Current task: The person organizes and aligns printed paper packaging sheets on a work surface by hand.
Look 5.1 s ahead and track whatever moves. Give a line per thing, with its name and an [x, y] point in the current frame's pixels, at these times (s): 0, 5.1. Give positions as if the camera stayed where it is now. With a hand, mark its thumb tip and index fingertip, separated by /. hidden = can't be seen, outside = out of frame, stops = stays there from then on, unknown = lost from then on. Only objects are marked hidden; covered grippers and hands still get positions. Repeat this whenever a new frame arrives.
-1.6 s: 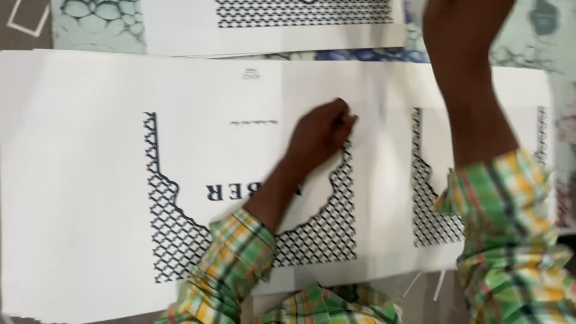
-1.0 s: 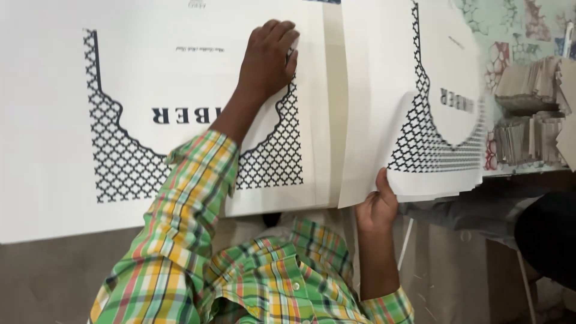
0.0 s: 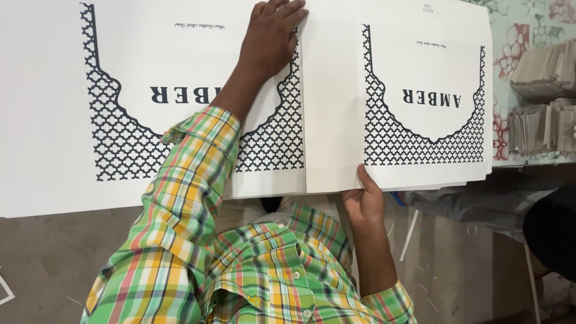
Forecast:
right hand: [363, 167]/[359, 159] [305, 185]/[303, 176]

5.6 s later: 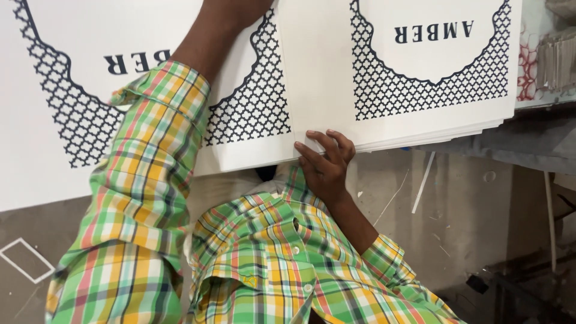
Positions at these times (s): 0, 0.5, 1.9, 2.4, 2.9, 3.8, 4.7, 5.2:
white AMBER printed sheet: [405, 40] [417, 38] [428, 32] stops
white AMBER printed sheet: hidden hidden hidden hidden [253, 12] [135, 58] [125, 48] [127, 56]
right hand: [301, 155]/[297, 145] [307, 151]/[304, 141] [294, 166]/[296, 147] [296, 161]/[298, 142] [342, 151]/[334, 137] [298, 116]/[311, 85] [301, 118]/[302, 88] outside

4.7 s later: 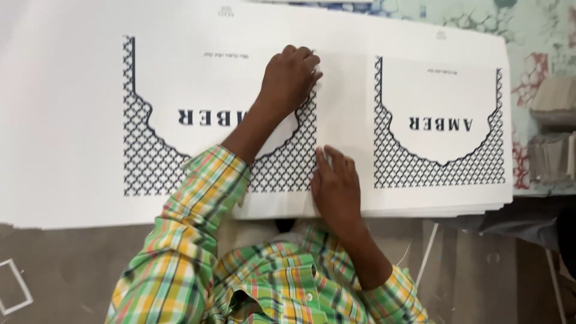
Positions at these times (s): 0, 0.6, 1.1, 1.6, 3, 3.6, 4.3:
white AMBER printed sheet: hidden hidden hidden hidden hidden [449, 119] [406, 124]
left hand: [317, 83]/[313, 72] [312, 44]/[296, 62] [312, 45]/[296, 54] [316, 58]/[310, 62] [309, 46]/[301, 54] [297, 63]/[299, 47] [299, 57]/[299, 43]
right hand: [319, 172]/[321, 149] [317, 37]/[328, 52] [308, 45]/[320, 47] [305, 50]/[301, 30] unknown

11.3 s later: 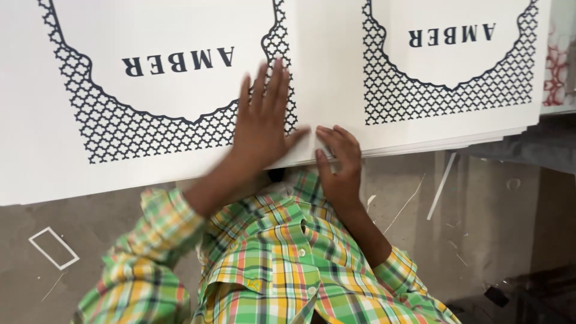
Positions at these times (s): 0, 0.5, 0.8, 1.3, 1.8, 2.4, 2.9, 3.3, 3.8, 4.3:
white AMBER printed sheet: [428, 45] [432, 34] stops
white AMBER printed sheet: hidden hidden hidden outside outside outside outside outside [175, 62] [146, 44]
right hand: [317, 152]/[319, 134] [313, 125]/[313, 111] [312, 122]/[309, 109] [323, 121]/[320, 108] [321, 122]/[318, 109] [315, 118]/[312, 105] [317, 114]/[313, 101] [320, 112]/[317, 101] [315, 96]/[321, 73] [290, 62]/[311, 34]

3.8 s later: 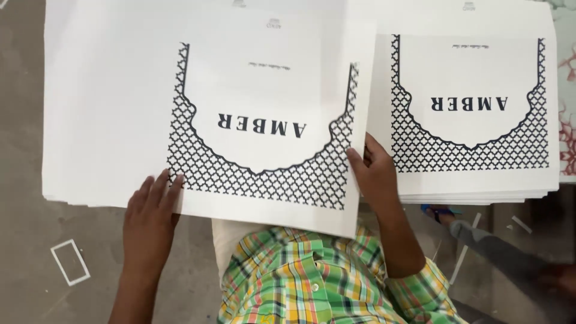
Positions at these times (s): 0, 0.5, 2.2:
white AMBER printed sheet: [239, 112] [219, 98] [227, 110]
left hand: [172, 203]/[178, 174] [200, 199]/[184, 158] [335, 56]/[336, 50]
right hand: [350, 149]/[356, 131] [330, 120]/[349, 100] [533, 9]/outside

